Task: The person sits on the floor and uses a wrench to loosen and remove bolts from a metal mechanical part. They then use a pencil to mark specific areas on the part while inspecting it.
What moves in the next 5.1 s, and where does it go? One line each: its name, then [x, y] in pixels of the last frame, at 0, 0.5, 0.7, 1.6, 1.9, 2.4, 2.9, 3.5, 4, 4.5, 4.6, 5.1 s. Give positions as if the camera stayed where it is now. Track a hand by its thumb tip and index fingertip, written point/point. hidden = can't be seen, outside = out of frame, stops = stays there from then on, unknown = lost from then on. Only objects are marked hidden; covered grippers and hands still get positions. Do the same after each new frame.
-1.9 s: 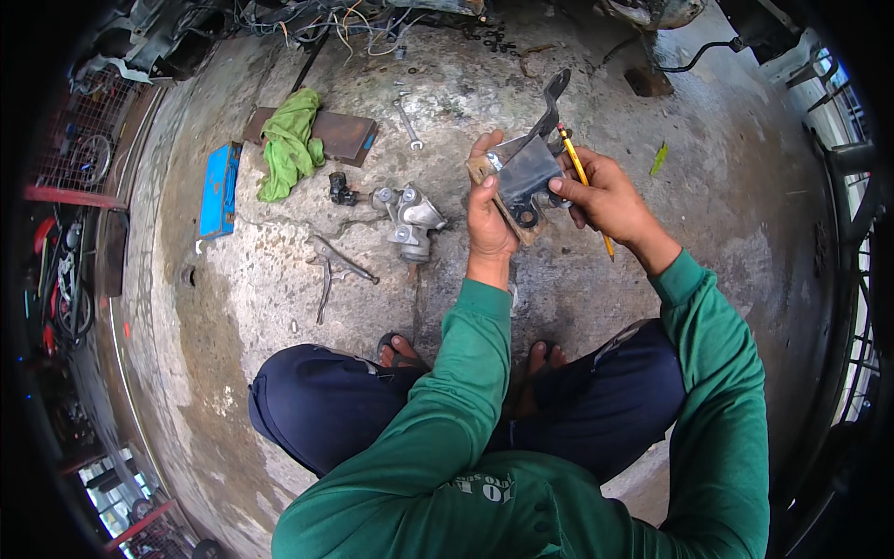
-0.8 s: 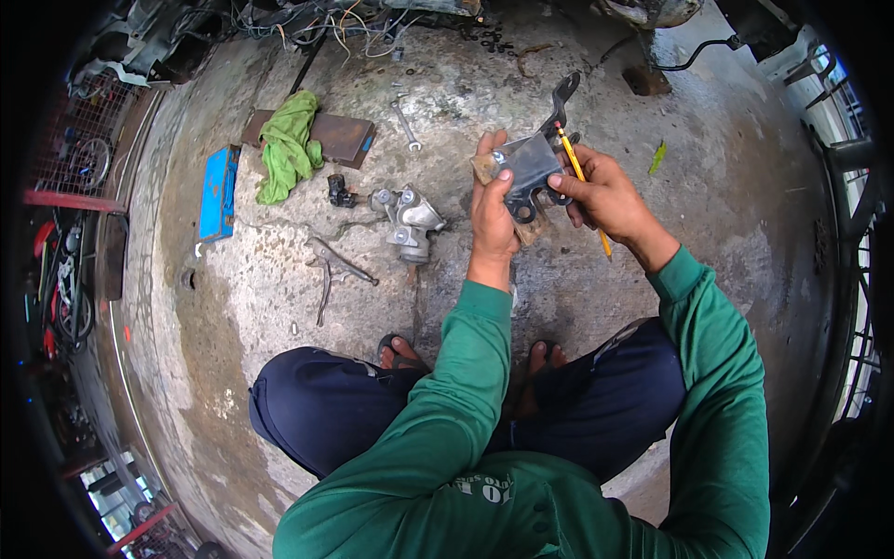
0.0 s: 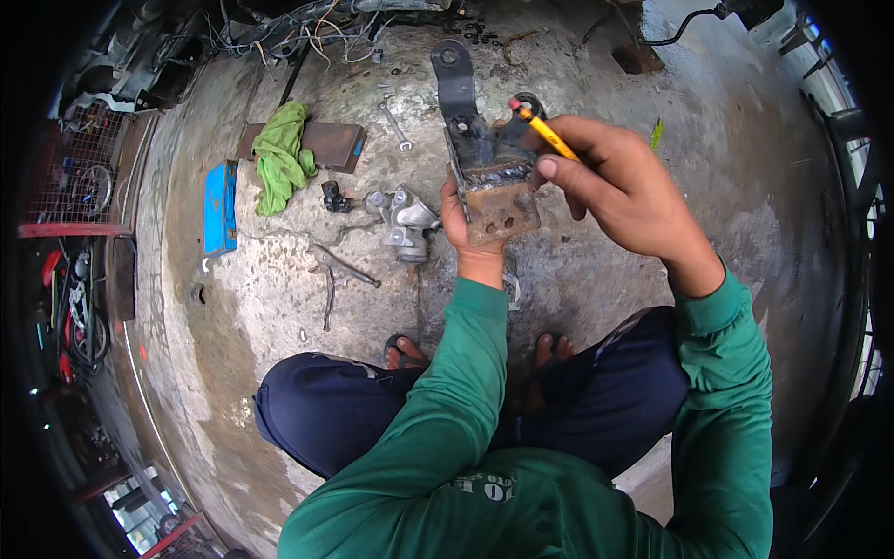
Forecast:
dark metal bracket with rusty base plate: [492, 157] [503, 218] [501, 213] [503, 153] [500, 146] [504, 141] [494, 154] [489, 145] [488, 140] stops
yellow pencil: [566, 151] [418, 159] [440, 153] [570, 71] [562, 77] [548, 101] [538, 136] [537, 134] stops
left hand: [445, 178]/[473, 146] [453, 184]/[479, 157] [456, 180]/[480, 155] [448, 176]/[494, 135] [451, 172]/[492, 132] [462, 155]/[497, 127] [461, 156]/[464, 125] [470, 157]/[451, 124] [467, 152]/[435, 119] [463, 163]/[433, 111] [453, 165]/[433, 112] [467, 159]/[436, 118]
right hand: [539, 165]/[523, 140] [440, 183]/[447, 167] [446, 180]/[457, 164] [516, 69]/[519, 68] [514, 79]/[522, 79] [504, 96]/[522, 115] [499, 146]/[505, 145] [498, 143]/[512, 142] [498, 136]/[504, 136] stops

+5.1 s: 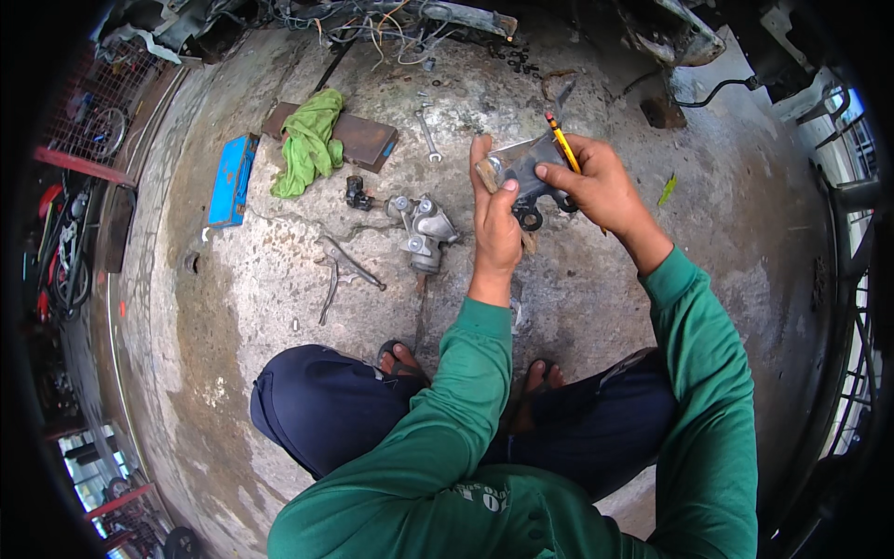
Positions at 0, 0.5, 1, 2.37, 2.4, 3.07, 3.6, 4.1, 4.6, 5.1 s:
dark metal bracket with rusty base plate: [525, 166] [524, 167] [526, 173] [528, 174] [528, 172] [540, 179] [539, 185] [545, 178] [535, 165] [536, 167]
yellow pencil: [576, 168] [573, 169] [572, 171] [557, 178] [558, 176] [582, 157] [579, 158] [623, 128] [677, 102] [672, 152]
left hand: [510, 183]/[484, 138] [506, 179]/[487, 142] [505, 179]/[495, 143] [503, 190]/[501, 152] [503, 190]/[501, 152] [509, 188]/[514, 150] [519, 190]/[516, 152] [514, 183]/[515, 146] [491, 178]/[513, 155] [502, 185]/[534, 160]
right hand: [539, 170]/[545, 168] [538, 171]/[550, 173] [537, 169]/[546, 171] [529, 180]/[529, 171] [529, 180]/[529, 171] [544, 150]/[561, 163] [545, 162]/[566, 164] [599, 100]/[595, 133] [667, 82]/[651, 71] [677, 110]/[672, 129]

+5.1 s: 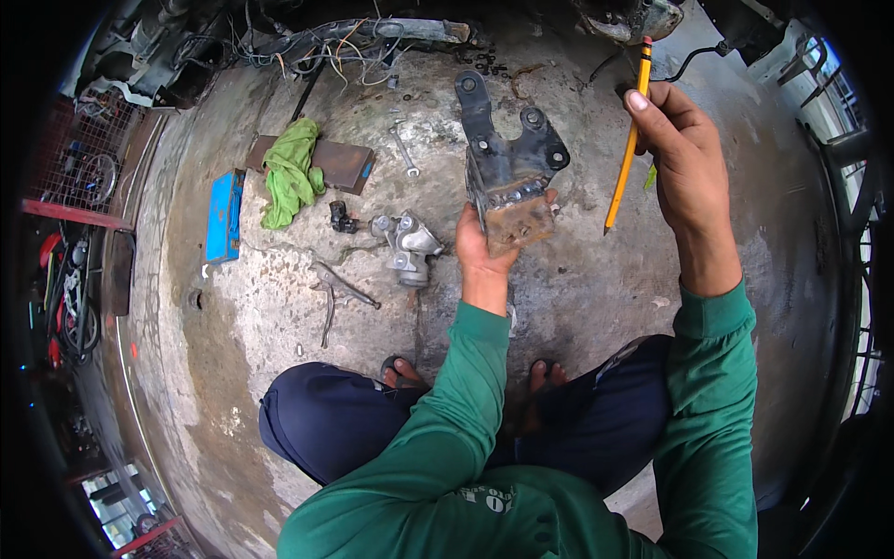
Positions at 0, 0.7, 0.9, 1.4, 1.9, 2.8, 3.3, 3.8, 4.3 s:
dark metal bracket with rusty base plate: [507, 170] [503, 167] [501, 167] [501, 167] [500, 164] [494, 171] [480, 176] [475, 176] [487, 168]
yellow pencil: [631, 137] [597, 151] [604, 139] [601, 126] [566, 144] [573, 133] [572, 132] [577, 130] [571, 148]
left hand: [476, 193]/[504, 164] [468, 188]/[498, 161] [467, 192]/[495, 165] [471, 193]/[498, 165] [460, 185]/[498, 156] [457, 193]/[459, 173] [442, 191]/[448, 172] [442, 191]/[468, 176] [456, 194]/[485, 164]
right hand: [629, 91]/[629, 112] [584, 121]/[604, 139] [610, 103]/[612, 113] [609, 116]/[608, 112] [570, 154]/[557, 133] [575, 141]/[562, 121] [566, 139]/[558, 117] [569, 137]/[562, 115] [569, 156]/[562, 138]

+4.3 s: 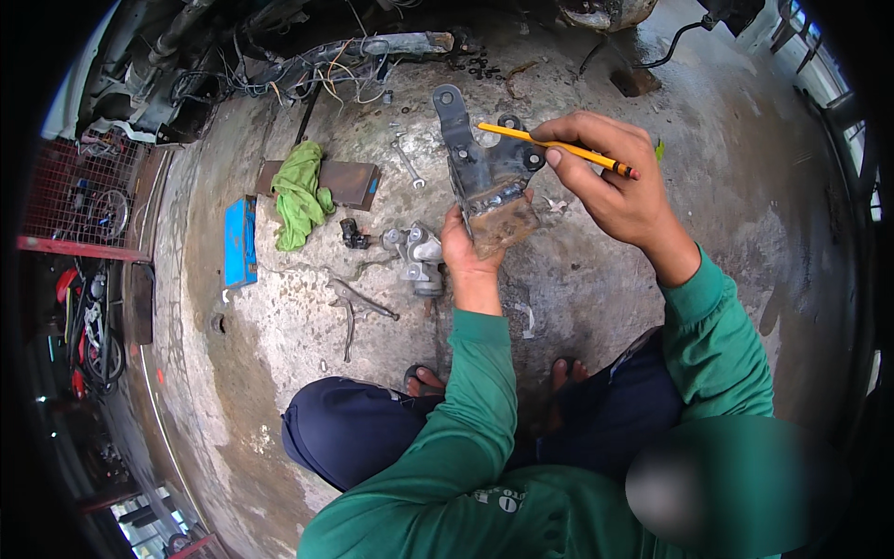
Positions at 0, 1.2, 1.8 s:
dark metal bracket with rusty base plate: [487, 173] [515, 184] [502, 171]
yellow pencil: [557, 145] [546, 166] [566, 144]
left hand: [460, 201]/[484, 169] [485, 191]/[486, 164] [467, 195]/[495, 167]
right hand: [555, 154]/[547, 137] [515, 167]/[541, 191] [578, 109]/[554, 134]

